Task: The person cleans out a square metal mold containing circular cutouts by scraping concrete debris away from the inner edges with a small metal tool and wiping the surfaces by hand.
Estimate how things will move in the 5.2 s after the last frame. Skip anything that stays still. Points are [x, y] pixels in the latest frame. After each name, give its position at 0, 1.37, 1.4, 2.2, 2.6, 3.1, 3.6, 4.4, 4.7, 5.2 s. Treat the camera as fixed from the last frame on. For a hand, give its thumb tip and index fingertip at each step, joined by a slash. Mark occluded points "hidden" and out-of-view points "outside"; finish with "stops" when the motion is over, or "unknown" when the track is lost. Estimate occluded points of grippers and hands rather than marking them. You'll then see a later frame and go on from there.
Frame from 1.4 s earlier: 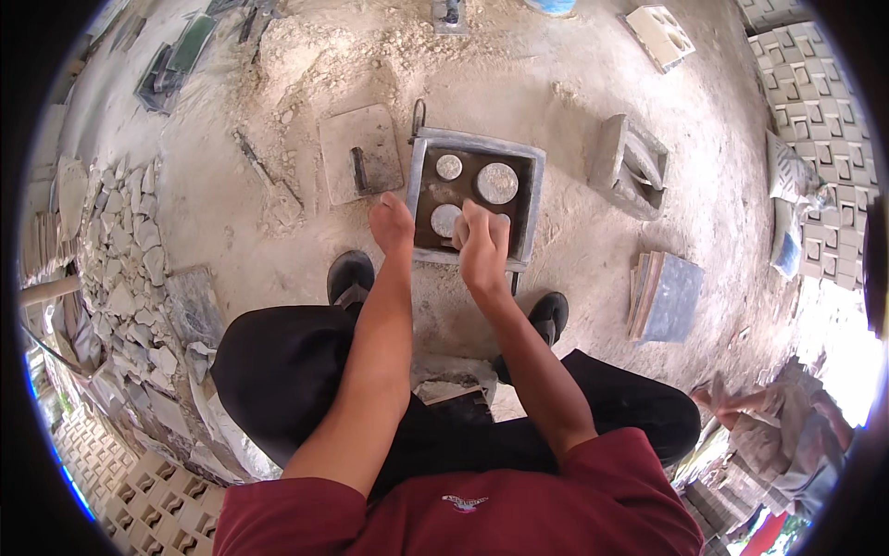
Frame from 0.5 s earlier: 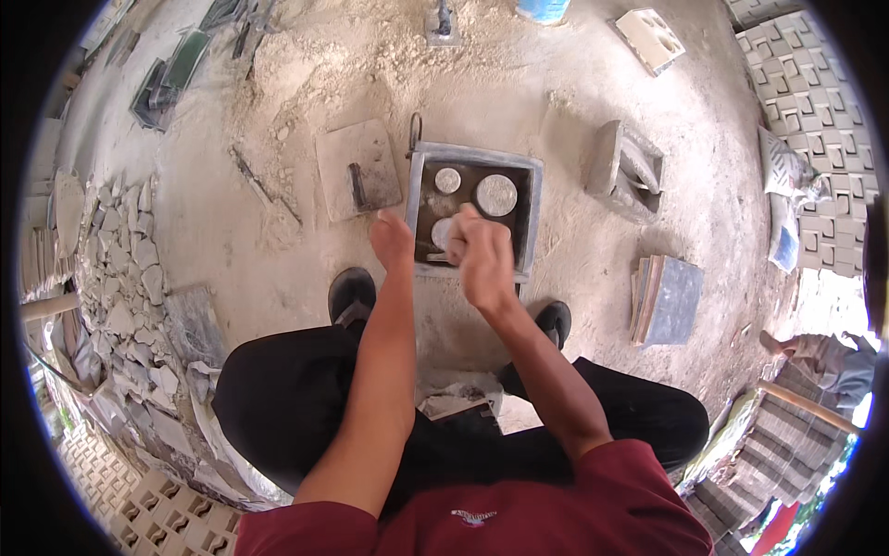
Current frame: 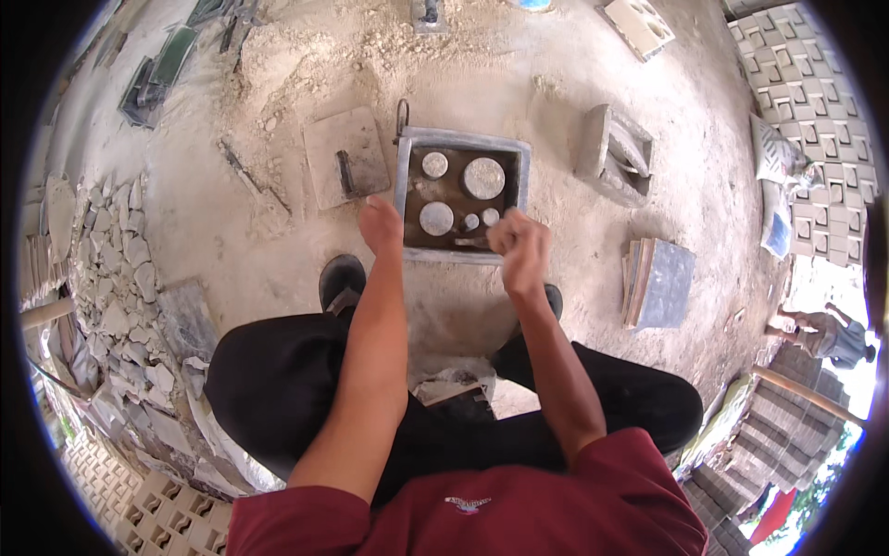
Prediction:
metal tamping tool with flat head: [475, 242] [476, 246] [487, 248] [483, 242] [464, 243] [436, 245] [416, 242] [451, 245] [486, 240] [505, 230]
right hand: [519, 216]/[514, 247] [532, 222]/[525, 253] [541, 222]/[533, 253] [528, 227]/[519, 258] [498, 231]/[496, 259] [490, 257]/[477, 271] [472, 252]/[455, 270] [488, 216]/[487, 257] [521, 200]/[525, 234] [539, 207]/[545, 240]

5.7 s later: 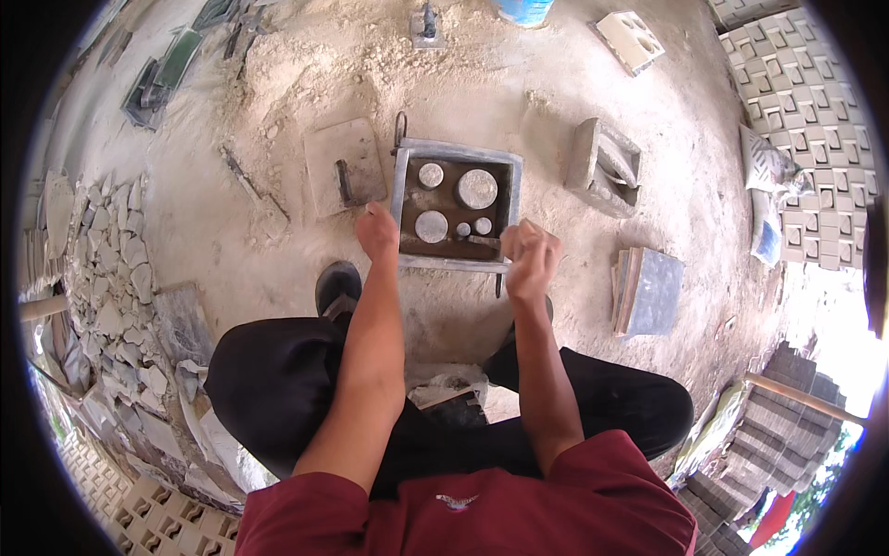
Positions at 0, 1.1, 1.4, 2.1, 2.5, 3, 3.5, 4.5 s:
metal tamping tool with flat head: [489, 242] [497, 249] [495, 257] [505, 246] [492, 243] [516, 249] [492, 241] [490, 255]
right hand: [531, 225]/[527, 260] [532, 242]/[534, 272] [529, 248]/[530, 277] [564, 228]/[539, 255] [535, 217]/[512, 246] [555, 224]/[535, 254] [520, 236]/[520, 257] [528, 239]/[529, 265]

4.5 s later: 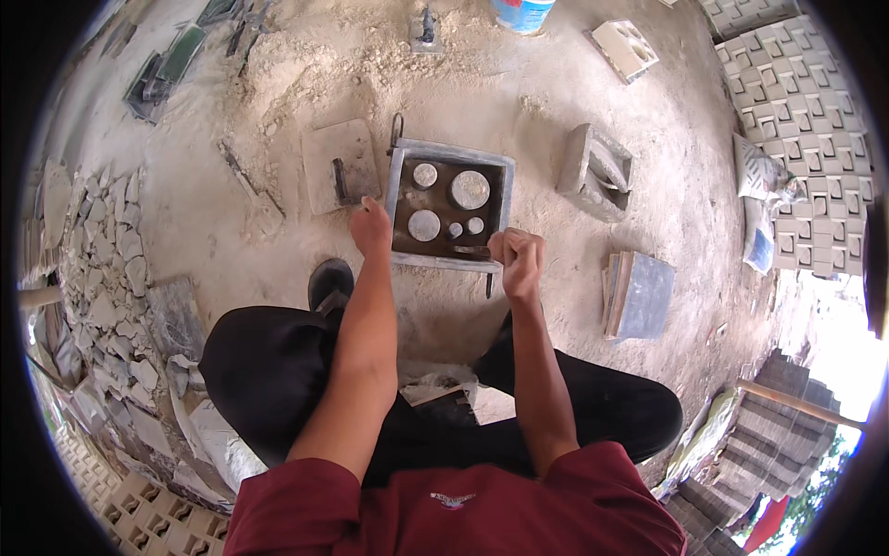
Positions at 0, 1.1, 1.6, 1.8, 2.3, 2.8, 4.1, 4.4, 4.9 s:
metal tamping tool with flat head: [478, 250] [480, 235] [475, 221] [427, 214] [413, 202] [417, 172] [437, 181] [402, 222] [401, 203]
left hand: [368, 195]/[376, 214] [366, 191]/[373, 207] [365, 198]/[382, 214] [351, 199]/[382, 212] [370, 201]/[381, 210] [354, 207]/[370, 225] stops
right hand: [516, 234]/[517, 260] [508, 181]/[495, 218] [502, 118]/[501, 166] [477, 111]/[460, 151] [421, 149]/[425, 181] [419, 124]/[426, 153] [405, 173]/[413, 195] [406, 185]/[412, 210] [415, 173]/[428, 200]

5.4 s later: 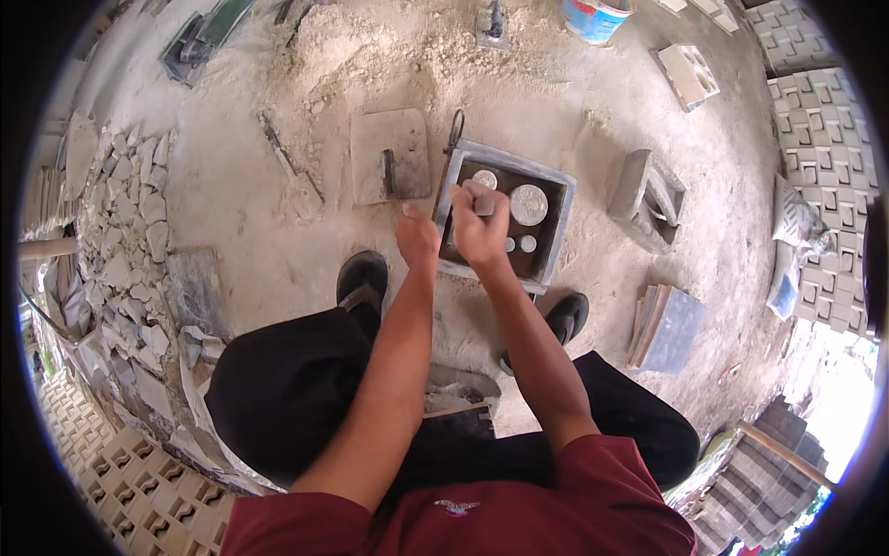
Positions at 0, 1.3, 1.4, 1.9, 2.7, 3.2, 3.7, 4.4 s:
metal tamping tool with flat head: [482, 206] [463, 221] [465, 218] [481, 187] [482, 171] [501, 160] [470, 220] [461, 245]
right hand: [465, 190]/[473, 217] [485, 188]/[495, 219] [488, 179]/[496, 211] [501, 140]/[505, 168] [496, 134]/[504, 160] [481, 138]/[489, 162] [484, 199]/[490, 226] [485, 225]/[494, 256]

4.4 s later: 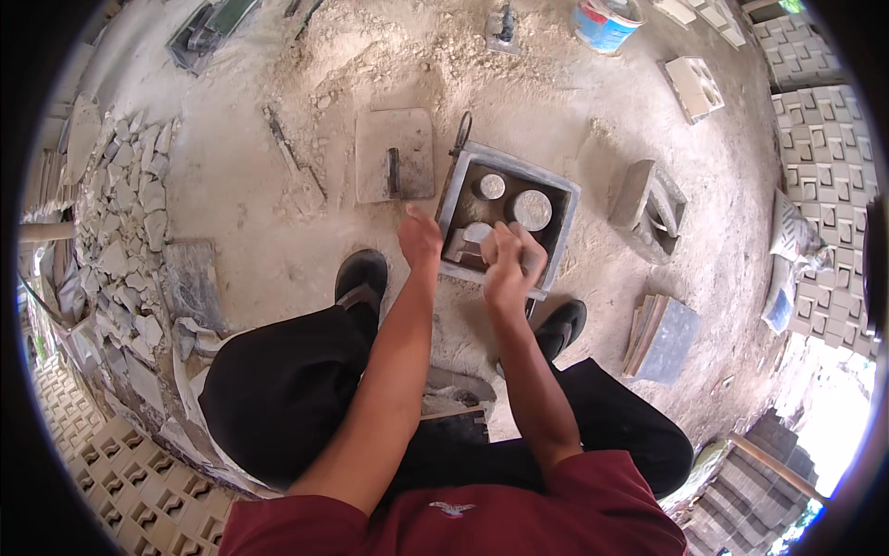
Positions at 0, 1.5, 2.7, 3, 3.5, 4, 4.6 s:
metal tamping tool with flat head: [472, 249] [485, 226] [485, 192] [475, 238] [491, 261] [477, 218] [485, 184]
right hand: [498, 230]/[505, 261] [521, 205]/[519, 236] [499, 161]/[505, 186] [501, 242]/[497, 267] [482, 237]/[489, 264] [508, 205]/[503, 237] [517, 160]/[510, 180]

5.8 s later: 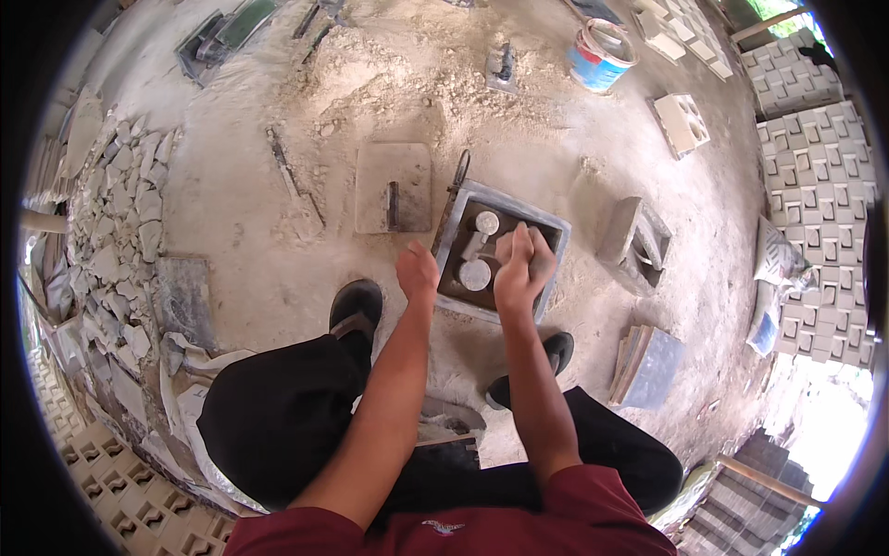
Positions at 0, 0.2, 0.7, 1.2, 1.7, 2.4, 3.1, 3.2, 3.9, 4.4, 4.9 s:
metal tamping tool with flat head: [489, 252] [478, 244] [507, 241] [497, 209] [494, 227] [473, 275] [488, 249] [482, 250] [507, 210] [488, 210] [481, 227]
right hand: [518, 227]/[512, 254] [505, 230]/[498, 256] [497, 206]/[491, 231] [507, 166]/[506, 194] [522, 192]/[512, 217] [496, 253]/[486, 277] [521, 220]/[514, 244] [512, 210]/[508, 235] [539, 176]/[537, 203] [507, 175]/[507, 200] [493, 198]/[494, 226]

